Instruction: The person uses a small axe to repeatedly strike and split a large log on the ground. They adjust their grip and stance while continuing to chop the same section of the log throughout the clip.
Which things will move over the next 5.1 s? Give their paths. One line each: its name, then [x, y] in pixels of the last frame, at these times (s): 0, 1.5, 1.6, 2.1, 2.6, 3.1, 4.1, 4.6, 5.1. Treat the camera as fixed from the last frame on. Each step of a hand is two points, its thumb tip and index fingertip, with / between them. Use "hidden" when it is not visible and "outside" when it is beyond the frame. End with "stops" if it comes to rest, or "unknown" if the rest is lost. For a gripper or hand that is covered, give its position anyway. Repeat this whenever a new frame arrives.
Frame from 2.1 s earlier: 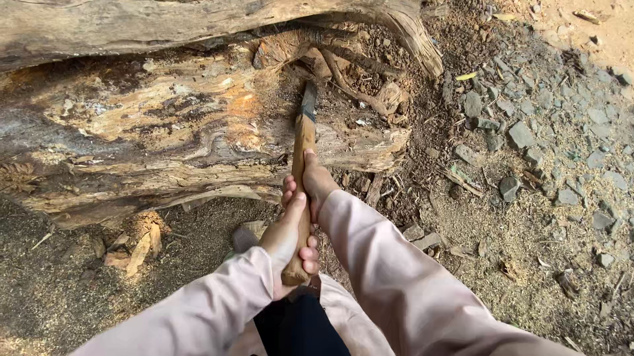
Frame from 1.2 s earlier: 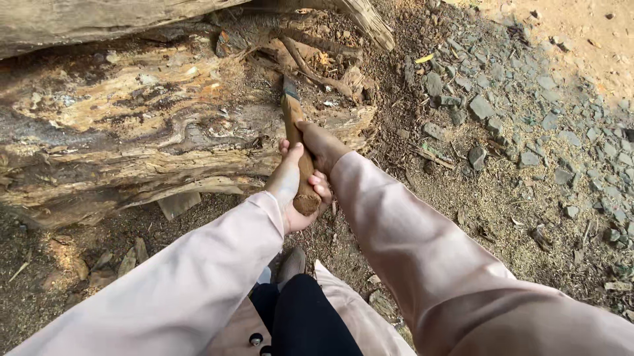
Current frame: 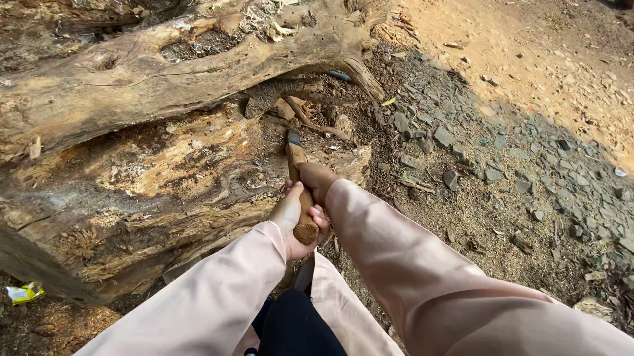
wooden-handled chisel-like axe: [300, 183] [283, 163] [286, 179] [307, 183] [310, 177] [307, 225] [310, 216] [322, 217] [324, 228]
left hand: [299, 182]/[314, 201] [301, 186]/[320, 208] [304, 201]/[319, 221] [337, 221]/[345, 242] [331, 199]/[342, 223] [301, 225]/[317, 239] [319, 211]/[336, 235] [328, 217]/[342, 234] [327, 214]/[347, 237]
right hand: [295, 164]/[287, 176] [284, 155]/[274, 169] [285, 157]/[277, 174] [307, 170]/[302, 189] [309, 162]/[300, 177] [301, 192]/[294, 207] [307, 187]/[298, 199] [313, 185]/[302, 193] [318, 192]/[306, 201]

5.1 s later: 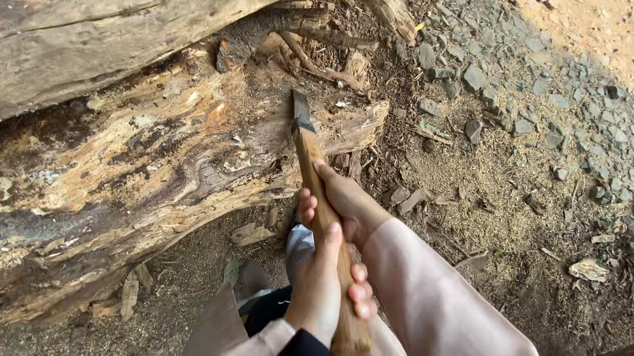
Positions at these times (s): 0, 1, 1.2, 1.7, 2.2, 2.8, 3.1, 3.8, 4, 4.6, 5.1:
wooden-handled chisel-like axe: [325, 216] [333, 200] [315, 149] [316, 175] [311, 180] [304, 137] [325, 185] [313, 130] [324, 166] [320, 190] [298, 145]
left hand: [328, 207]/[352, 236] [336, 208]/[357, 237] [318, 138]/[336, 164] [320, 180]/[336, 198] [313, 195]/[331, 217] [309, 133]/[330, 157] [324, 190]/[344, 210] [312, 116]/[328, 135] [322, 170]/[340, 193] [317, 205]/[335, 229] [303, 146]/[322, 166]
right hand: [320, 163]/[305, 175] [326, 152]/[314, 166] [309, 115]/[298, 131] [316, 140]/[302, 153] [309, 145]/[298, 161] [300, 110]/[287, 120] [322, 144]/[310, 158] [313, 104]/[300, 114] [321, 131]/[312, 142] [318, 151]/[306, 166] [294, 108]/[283, 119]

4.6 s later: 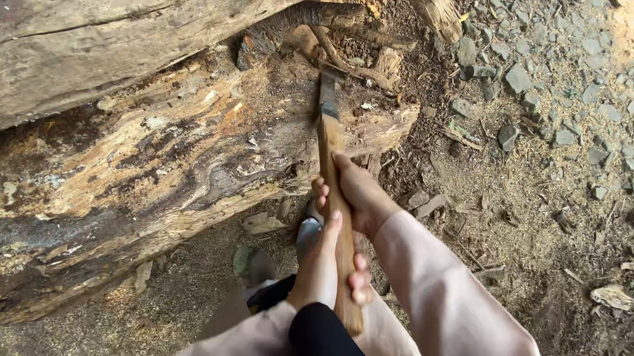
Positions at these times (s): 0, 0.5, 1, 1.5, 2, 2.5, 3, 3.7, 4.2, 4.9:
wooden-handled chisel-like axe: [337, 200] [319, 148] [360, 237] [362, 197] [368, 217] [352, 194] [367, 186] [351, 214] [355, 231] [356, 230]
left hand: [333, 217]/[349, 243] [324, 154]/[342, 175] [346, 244]/[367, 283] [358, 188]/[379, 222] [376, 229]/[379, 266] [346, 190]/[361, 225] [363, 178]/[383, 209] [353, 207]/[374, 251] [352, 223]/[377, 263] [351, 220]/[375, 260]
right hand: [339, 156]/[325, 171] [318, 107]/[305, 118] [361, 178]/[351, 187] [367, 128]/[365, 134] [380, 149]/[363, 159] [355, 124]/[349, 134] [363, 120]/[350, 128] [353, 134]/[349, 145] [358, 144]/[353, 153] [353, 141]/[347, 152]

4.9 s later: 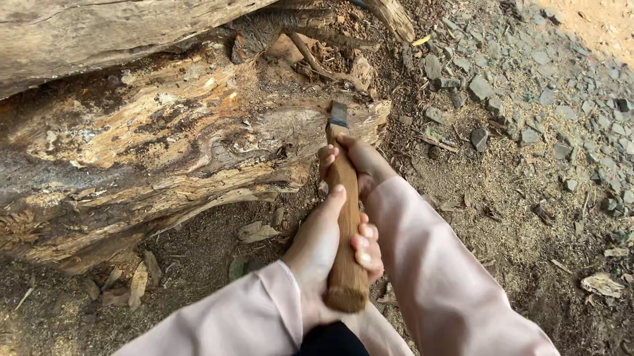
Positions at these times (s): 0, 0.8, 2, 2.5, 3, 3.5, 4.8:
wooden-handled chisel-like axe: [343, 200] [349, 170] [352, 137] [350, 141] [367, 160] [363, 184] [348, 168]
left hand: [335, 178]/[359, 210] [346, 158]/[358, 173] [363, 118]/[378, 142] [359, 132]/[370, 152] [377, 148]/[386, 168] [377, 172]/[386, 199] [364, 156]/[373, 184]
right hand: [336, 130]/[331, 139] [331, 114]/[323, 121] [327, 99]/[322, 106] [327, 98]/[312, 103] [340, 114]/[329, 119] [345, 127]/[335, 136] [327, 117]/[318, 127]

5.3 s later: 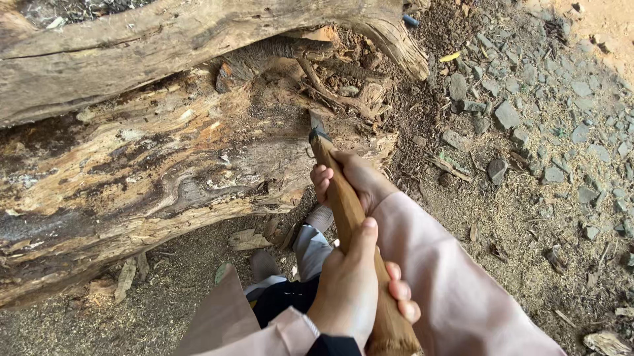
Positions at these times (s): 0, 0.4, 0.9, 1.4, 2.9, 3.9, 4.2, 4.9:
wooden-handled chisel-like axe: [352, 225] [347, 206] [332, 174] [338, 165] [323, 207] [310, 208] [319, 193] [312, 178]
left hand: [368, 217]/[376, 241] [360, 215]/[366, 238] [338, 170]/[347, 193] [349, 155]/[356, 177] [326, 192]/[336, 220] [307, 213]/[318, 238] [317, 186]/[330, 215] [313, 173]/[325, 198]
right hand: [334, 151]/[319, 156] [329, 142]/[318, 152] [320, 120]/[307, 128] [321, 115]/[312, 123] [323, 141]/[308, 146] [322, 149]/[308, 160] [320, 136]/[303, 147] [318, 134]/[305, 139]

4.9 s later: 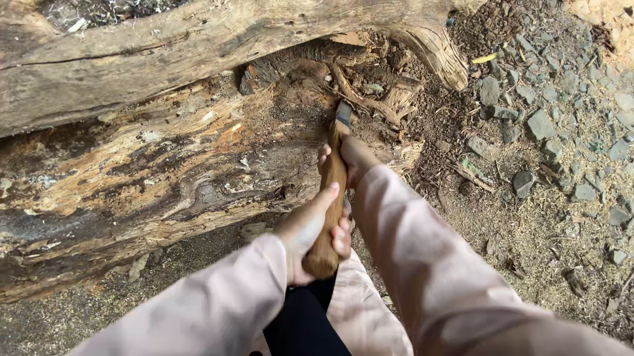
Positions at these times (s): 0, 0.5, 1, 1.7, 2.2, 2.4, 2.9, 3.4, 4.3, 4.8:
wooden-handled chisel-like axe: [333, 185] [335, 237] [324, 232] [309, 155] [263, 243] [265, 240] [295, 225] [298, 198] [298, 232] [300, 234]
left hand: [336, 184]/[347, 210] [335, 258]/[353, 296] [323, 243]/[339, 276] [298, 146]/[316, 175] [254, 278]/[266, 302] [253, 265]/[270, 292] [297, 246]/[324, 279] [297, 216]/[316, 249] [298, 265]/[321, 296] [307, 278]/[329, 307]
right hand: [341, 137]/[328, 141] [336, 168]/[324, 180] [324, 151]/[309, 159] [301, 94]/[290, 107] [278, 177]/[258, 203] [279, 165]/[258, 188] [293, 151]/[277, 168] [295, 126]/[275, 142] [300, 167]/[288, 190] [296, 170]/[280, 194]

